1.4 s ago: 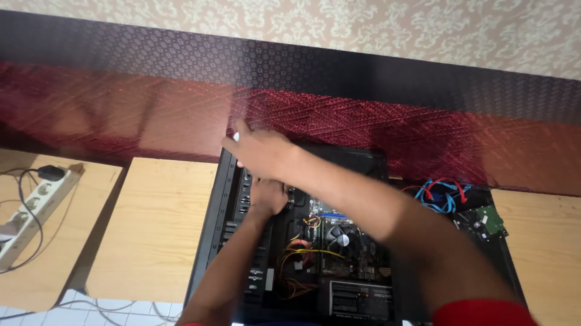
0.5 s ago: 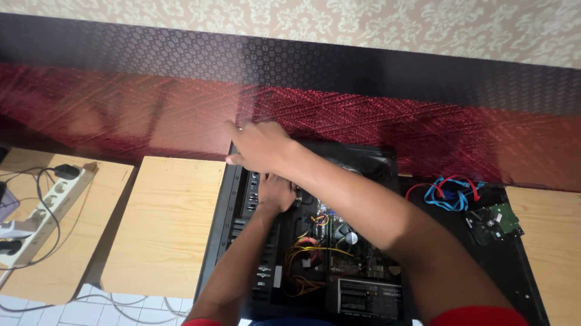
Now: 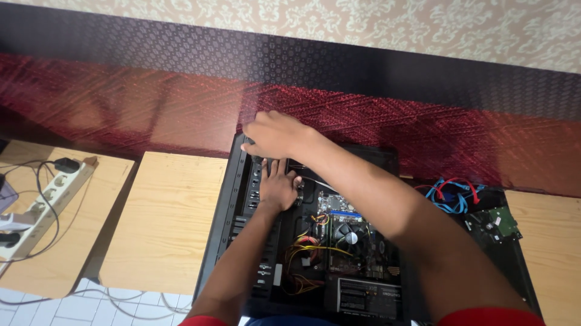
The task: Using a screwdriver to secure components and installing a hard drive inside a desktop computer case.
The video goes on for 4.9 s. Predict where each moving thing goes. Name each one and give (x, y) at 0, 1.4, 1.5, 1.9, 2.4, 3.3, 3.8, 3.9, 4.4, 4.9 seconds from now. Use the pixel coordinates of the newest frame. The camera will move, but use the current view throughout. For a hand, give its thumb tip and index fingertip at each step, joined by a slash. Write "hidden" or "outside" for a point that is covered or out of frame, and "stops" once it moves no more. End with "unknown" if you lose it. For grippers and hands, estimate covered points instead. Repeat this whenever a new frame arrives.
green-handled screwdriver: (251, 145) outside outside (433, 249) (477, 248) (388, 269) (379, 300) (380, 298) (386, 300) (371, 312)
small silver screw: hidden (437, 264) (437, 264) hidden hidden hidden (307, 253) (306, 253) (316, 261) (307, 248)
left hand: (301, 177)/(292, 178) (310, 200)/(305, 174) (310, 202)/(305, 175) (300, 200)/(293, 178) (302, 283)/(303, 274) (351, 290)/(350, 283) (311, 265)/(309, 254) (311, 265)/(311, 255) (320, 274)/(322, 264) (305, 258)/(312, 251)
right hand: (246, 145)/(256, 138) outside (480, 324)/(477, 313) (424, 257)/(432, 269) (440, 255)/(439, 248) (388, 298)/(366, 282) (393, 325)/(390, 291) (394, 323)/(388, 288) outside/(417, 307) outside/(409, 323)

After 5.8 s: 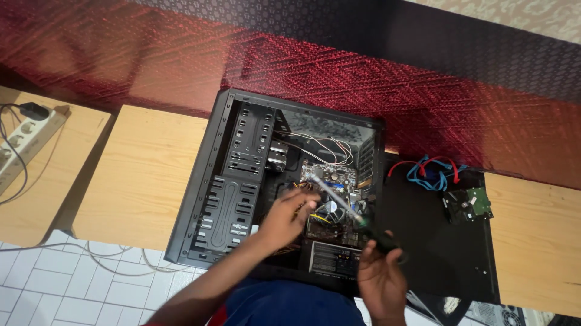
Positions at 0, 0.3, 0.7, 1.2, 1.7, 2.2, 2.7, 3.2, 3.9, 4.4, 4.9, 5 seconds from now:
green-handled screwdriver: (357, 218) (383, 214) (356, 180) (311, 138) (289, 121) (268, 111) (265, 106) (269, 106) (263, 104) (263, 109) (265, 105) (266, 105)
small silver screw: (310, 176) (339, 167) (302, 150) (262, 137) (259, 132) stops
left hand: (313, 206)/(319, 198) (296, 194)/(303, 158) (302, 192)/(300, 155) (303, 189)/(296, 158) (303, 189)/(298, 160) (303, 189)/(296, 166) (303, 186)/(295, 164) (301, 187)/(293, 166) (303, 186)/(294, 170) stops
right hand: (397, 252)/(386, 233) (421, 252)/(412, 233) (398, 209)/(402, 195) (332, 143)/(348, 130) (290, 125)/(303, 100) (281, 97)/(266, 87) (255, 93)/(269, 77) (286, 97)/(267, 88) (264, 83)/(263, 75) (257, 98)/(273, 86) (289, 99)/(263, 85) (291, 99)/(265, 83)

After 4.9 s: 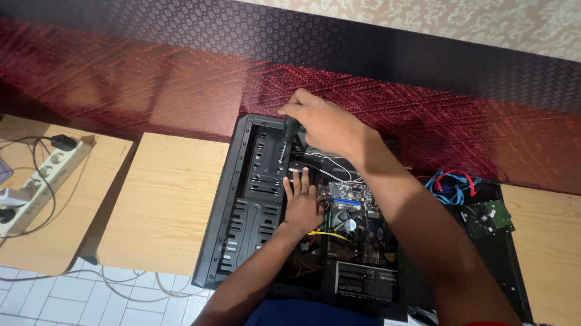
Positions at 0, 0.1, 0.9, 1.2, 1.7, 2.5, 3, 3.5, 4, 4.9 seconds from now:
right hand: (311, 128)/(285, 116) (312, 128)/(287, 114) (304, 132)/(284, 122) (299, 130)/(284, 115) (282, 123)/(285, 105) (285, 120)/(281, 113) (280, 121)/(289, 111) (301, 132)/(278, 120) (281, 126)/(293, 115) (277, 131)/(296, 117)

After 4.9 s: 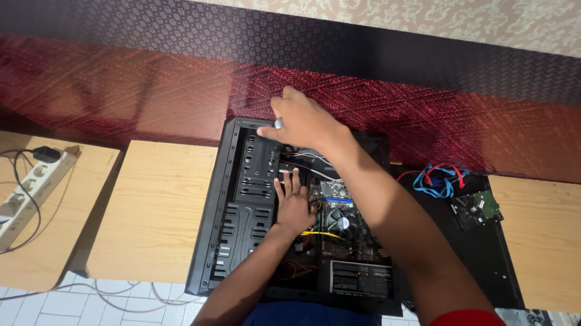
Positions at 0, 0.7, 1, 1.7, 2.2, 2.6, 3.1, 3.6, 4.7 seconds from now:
green-handled screwdriver: (275, 142) (274, 139) (274, 137) (271, 138) (273, 137) (276, 133) (271, 135) (268, 135) (362, 211)
right hand: (264, 135)/(283, 120) (275, 128)/(266, 117) (266, 123)/(282, 108) (274, 127)/(269, 117) (268, 126)/(276, 109) (272, 133)/(251, 117) (260, 114)/(271, 134) (261, 119)/(262, 137) (380, 152)/(385, 139)

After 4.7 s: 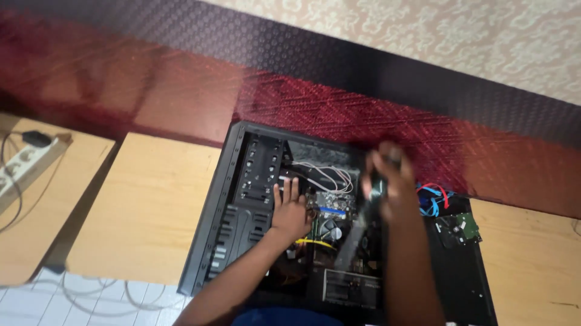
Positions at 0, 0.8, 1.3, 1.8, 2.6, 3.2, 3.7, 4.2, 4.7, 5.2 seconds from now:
green-handled screwdriver: (365, 214) (391, 288) (423, 272) (394, 271) (373, 256) stops
hard drive with green circuit board: (458, 230) (458, 230) (458, 230) (458, 230) (458, 230) (458, 230) (455, 211) (471, 237) (384, 287) (356, 284)
left hand: (308, 216)/(297, 200) (277, 207)/(275, 184) (278, 200)/(280, 179) (277, 199)/(279, 182) (254, 189)/(238, 160) (247, 194)/(236, 165) (245, 194)/(233, 167) (247, 195)/(238, 173) (309, 275)/(304, 233) (285, 282)/(285, 254)
right hand: (378, 163)/(383, 151) (416, 255)/(410, 256) (436, 303)/(427, 299) (391, 298)/(404, 282) (424, 225)/(442, 226) (425, 235)/(440, 228) (415, 231)/(445, 230) (405, 239)/(417, 233) (359, 288)/(369, 276) (337, 284)/(347, 261)

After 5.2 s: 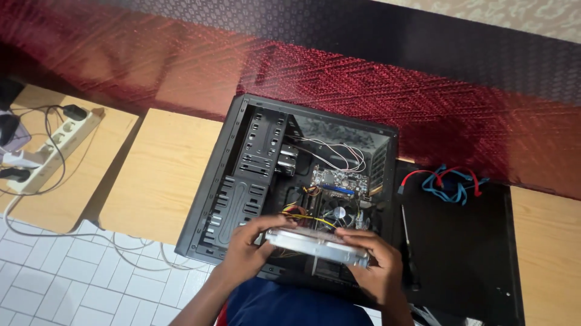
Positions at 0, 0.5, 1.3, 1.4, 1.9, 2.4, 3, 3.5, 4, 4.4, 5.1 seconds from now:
hard drive with green circuit board: (318, 246) (336, 223) (328, 221) (324, 220) (309, 227) (308, 220) (315, 143) (299, 141) (294, 140) (292, 139) (296, 137)
left hand: (281, 246)/(280, 219) (290, 269)/(285, 191) (287, 226)/(296, 219) (281, 226)/(292, 215) (266, 217)/(303, 216) (284, 228)/(277, 212) (245, 152)/(218, 128) (239, 149)/(215, 128) stops
right hand: (335, 256)/(347, 235) (354, 249)/(371, 209) (350, 247)/(348, 242) (346, 249)/(345, 242) (305, 261)/(312, 238) (321, 252)/(325, 231) (335, 162)/(339, 154) (313, 161)/(315, 153) (308, 158)/(309, 151) (311, 160)/(313, 152) (319, 161)/(320, 153)

